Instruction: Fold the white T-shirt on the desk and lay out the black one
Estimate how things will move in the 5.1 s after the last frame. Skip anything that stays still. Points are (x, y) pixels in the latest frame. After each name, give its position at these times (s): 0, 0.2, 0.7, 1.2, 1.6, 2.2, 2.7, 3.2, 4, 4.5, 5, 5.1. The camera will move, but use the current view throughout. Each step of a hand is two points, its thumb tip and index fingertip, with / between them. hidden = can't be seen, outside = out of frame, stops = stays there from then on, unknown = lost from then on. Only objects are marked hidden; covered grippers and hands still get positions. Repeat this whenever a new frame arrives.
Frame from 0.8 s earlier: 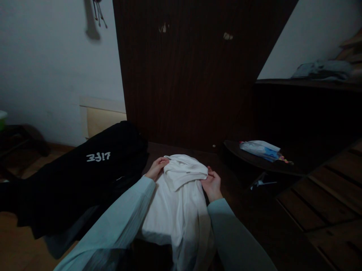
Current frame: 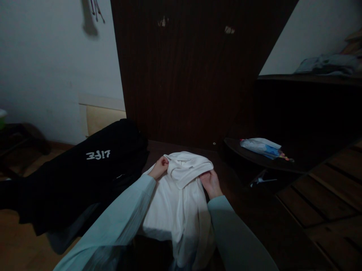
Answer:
white T-shirt: (179, 203) (179, 203) (178, 202) (178, 202) (178, 201) (179, 199) (181, 199) (187, 186) (219, 170) (219, 179) (218, 188) (203, 208)
left hand: (172, 165)/(168, 164) (173, 167)/(167, 171) (174, 169)/(175, 151) (171, 164)/(168, 156) (158, 154)/(155, 153) (163, 156)/(168, 153) (157, 165)/(151, 159) (128, 131)/(128, 127) (61, 15)/(60, 26) unknown
right hand: (207, 163)/(204, 162) (204, 162)/(200, 163) (187, 171)/(187, 170) (186, 171)/(186, 167) (197, 166)/(198, 166) (205, 164)/(200, 169) (230, 173)/(241, 176) (281, 159)/(280, 158) unknown

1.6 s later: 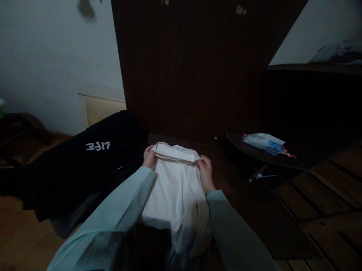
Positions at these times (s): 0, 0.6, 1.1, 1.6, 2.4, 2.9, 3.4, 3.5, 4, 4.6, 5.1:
white T-shirt: (178, 193) (178, 192) (180, 191) (187, 179) (223, 164) (221, 173) (220, 182) (203, 201) (179, 182) (175, 187) (175, 189)
left hand: (158, 148)/(155, 146) (164, 150)/(168, 147) (157, 158)/(152, 152) (128, 122)/(127, 117) outside unknown
right hand: (198, 160)/(198, 160) (205, 158)/(200, 163) (231, 168)/(242, 171) (286, 155)/(285, 154) unknown

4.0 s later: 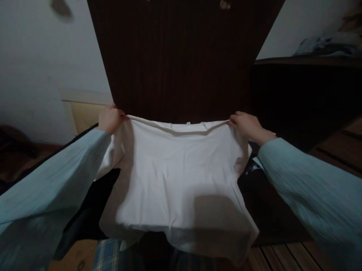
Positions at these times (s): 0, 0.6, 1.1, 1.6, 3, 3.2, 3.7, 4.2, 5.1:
white T-shirt: (178, 184) (174, 189) (175, 191) (175, 193) (176, 188) (175, 187) (177, 188) stops
left hand: (130, 117)/(124, 117) (153, 142)/(147, 132) (159, 151)/(156, 144) (159, 150)/(156, 143) (155, 161)/(151, 157) (155, 162)/(152, 157) (155, 162)/(152, 157) (154, 162)/(151, 157) (151, 161)/(152, 158)
right hand: (227, 123)/(231, 125) (198, 147)/(204, 141) (194, 151)/(196, 147) unknown

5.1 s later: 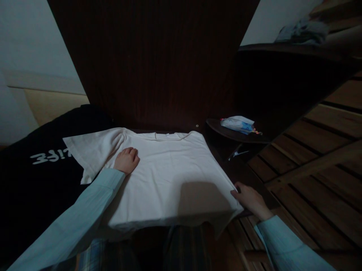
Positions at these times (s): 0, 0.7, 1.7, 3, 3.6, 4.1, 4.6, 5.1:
white T-shirt: (167, 181) (168, 181) (164, 182) (159, 183) (165, 182) stops
left hand: (137, 156)/(137, 152) (137, 155)/(137, 152) (132, 157)/(133, 154) (85, 190)/(82, 194) (148, 162)/(147, 160) (156, 156)/(151, 147) (154, 147)/(152, 146) (154, 142)/(152, 144)
right hand: (233, 191)/(234, 191) (248, 195)/(250, 198) (198, 169)/(198, 161) (198, 170)/(198, 162) (198, 170)/(198, 162) (199, 172)/(198, 163) (198, 168)/(197, 163) (183, 135)/(182, 143)

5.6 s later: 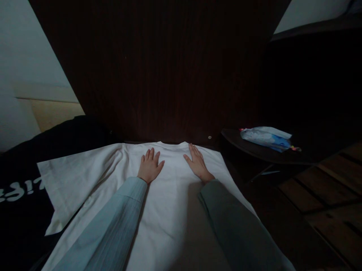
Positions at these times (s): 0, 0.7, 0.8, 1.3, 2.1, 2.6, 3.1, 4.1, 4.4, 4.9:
white T-shirt: (169, 205) (164, 206) (164, 206) (161, 210) (158, 212) (171, 213) (171, 212) (172, 209) (170, 211) (172, 209)
left hand: (163, 162)/(158, 152) (163, 164)/(159, 154) (161, 163)/(156, 153) (95, 155)/(95, 148) (75, 165)/(68, 149) (138, 159)/(145, 153) (144, 171)/(145, 166) (135, 171)/(139, 167) (123, 168)/(125, 161) (133, 174)/(130, 162)
right hand: (185, 155)/(189, 144) (174, 167)/(175, 156) (174, 167)/(175, 156) (175, 166)/(175, 156) (176, 165)/(175, 157) (176, 165)/(175, 157) (177, 164)/(175, 156) (161, 164)/(161, 161) (158, 165)/(156, 163) (164, 163)/(165, 166)

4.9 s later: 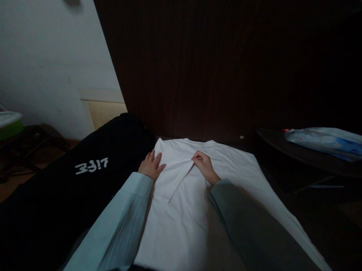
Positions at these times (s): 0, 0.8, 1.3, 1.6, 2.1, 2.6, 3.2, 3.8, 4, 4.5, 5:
left hand: (164, 165)/(160, 154) (168, 166)/(167, 156) (170, 166)/(167, 156) (170, 167)/(167, 156) (163, 167)/(163, 157) (165, 167)/(162, 157) (166, 166)/(164, 158) (165, 151)/(161, 149) (166, 152)/(163, 147) (167, 152)/(164, 145) (167, 148)/(164, 145)
right hand: (193, 159)/(193, 162) (192, 157)/(191, 162) (180, 173)/(174, 171) (178, 190)/(165, 188) (181, 192)/(168, 194) (169, 172)/(163, 169) (176, 170)/(176, 160) stops

